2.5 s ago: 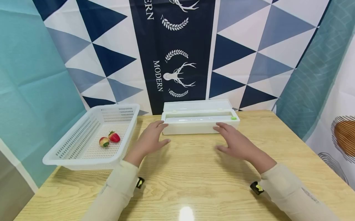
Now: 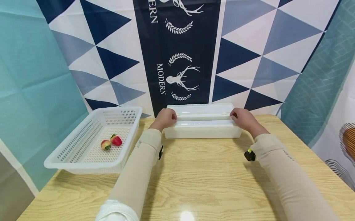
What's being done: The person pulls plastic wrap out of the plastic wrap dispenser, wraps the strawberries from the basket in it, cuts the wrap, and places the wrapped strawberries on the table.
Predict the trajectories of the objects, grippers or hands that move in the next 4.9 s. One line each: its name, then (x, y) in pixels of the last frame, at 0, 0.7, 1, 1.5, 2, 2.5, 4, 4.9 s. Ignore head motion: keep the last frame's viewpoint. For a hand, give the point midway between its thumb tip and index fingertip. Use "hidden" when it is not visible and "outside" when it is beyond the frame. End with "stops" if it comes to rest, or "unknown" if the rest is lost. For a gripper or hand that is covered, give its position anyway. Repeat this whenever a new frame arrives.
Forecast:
clear plastic wrap sheet: (203, 117) (202, 117) (203, 116) (203, 115) (203, 113) (204, 112) (205, 105) (204, 100)
left hand: (181, 120) (180, 119) (181, 118) (180, 113) (180, 110) (179, 107) (179, 95) (177, 87)
right hand: (237, 116) (236, 117) (236, 116) (237, 112) (239, 108) (241, 105) (246, 92) (248, 83)

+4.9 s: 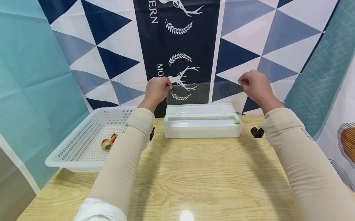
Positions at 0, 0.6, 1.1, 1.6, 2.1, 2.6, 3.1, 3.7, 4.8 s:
clear plastic wrap sheet: (204, 99) (204, 96) (205, 93) (205, 90) (205, 88) (206, 86) (206, 85) (205, 105) (205, 157)
left hand: (176, 87) (175, 80) (175, 75) (174, 70) (173, 66) (172, 61) (170, 61) (167, 100) (173, 186)
right hand: (247, 83) (249, 76) (252, 70) (253, 65) (257, 59) (259, 55) (263, 54) (265, 90) (260, 182)

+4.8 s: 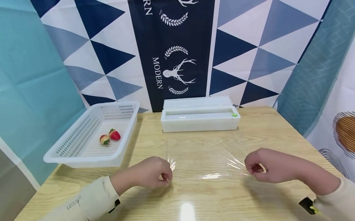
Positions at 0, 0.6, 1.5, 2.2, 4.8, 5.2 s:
red strawberry: (114, 135) (114, 135) (114, 135) (114, 135) (123, 136) (122, 136)
left hand: (173, 181) (167, 186) (170, 190) (160, 144) (129, 139) (128, 136)
right hand: (260, 173) (252, 182) (248, 182) (238, 178) (224, 179) (224, 176)

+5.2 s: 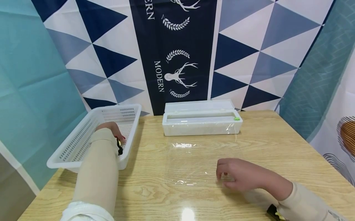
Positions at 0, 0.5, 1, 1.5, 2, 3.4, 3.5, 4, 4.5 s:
red strawberry: (123, 139) (113, 127) (118, 118) (135, 117) (148, 123) (192, 156) (193, 158) (202, 159) (207, 159)
left hand: (129, 140) (123, 128) (126, 121) (143, 120) (157, 126) (200, 158) (202, 159) (209, 161) (213, 162)

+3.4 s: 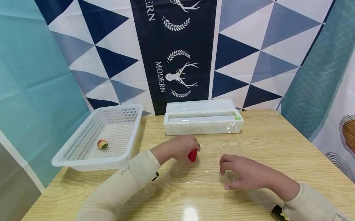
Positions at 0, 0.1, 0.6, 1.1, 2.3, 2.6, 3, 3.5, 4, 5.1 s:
red strawberry: (192, 155) (194, 156) (203, 158) (207, 158) (207, 161) stops
left hand: (201, 156) (203, 158) (210, 160) (214, 161) (211, 165) (200, 174) (179, 187) (175, 182) (171, 169) (175, 153)
right hand: (229, 182) (229, 182) (230, 182) (231, 182) (233, 183) (240, 187) (255, 187) (256, 181) (256, 172) (247, 151)

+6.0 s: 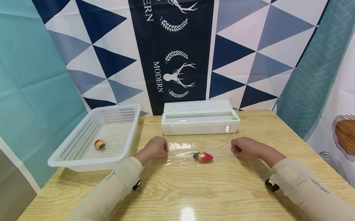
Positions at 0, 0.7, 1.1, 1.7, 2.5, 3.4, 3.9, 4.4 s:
clear plastic wrap sheet: (200, 147) (200, 148) (201, 147) (201, 146) (201, 142) (201, 140) (201, 136) (198, 134)
red strawberry: (204, 157) (204, 157) (204, 159) (202, 158) (202, 149) (202, 146) (201, 140) (200, 136)
left hand: (172, 154) (189, 160) (199, 161) (199, 156) (198, 147) (199, 149) (199, 140) (190, 136)
right hand: (240, 154) (228, 158) (219, 161) (215, 158) (215, 147) (212, 148) (212, 140) (212, 136)

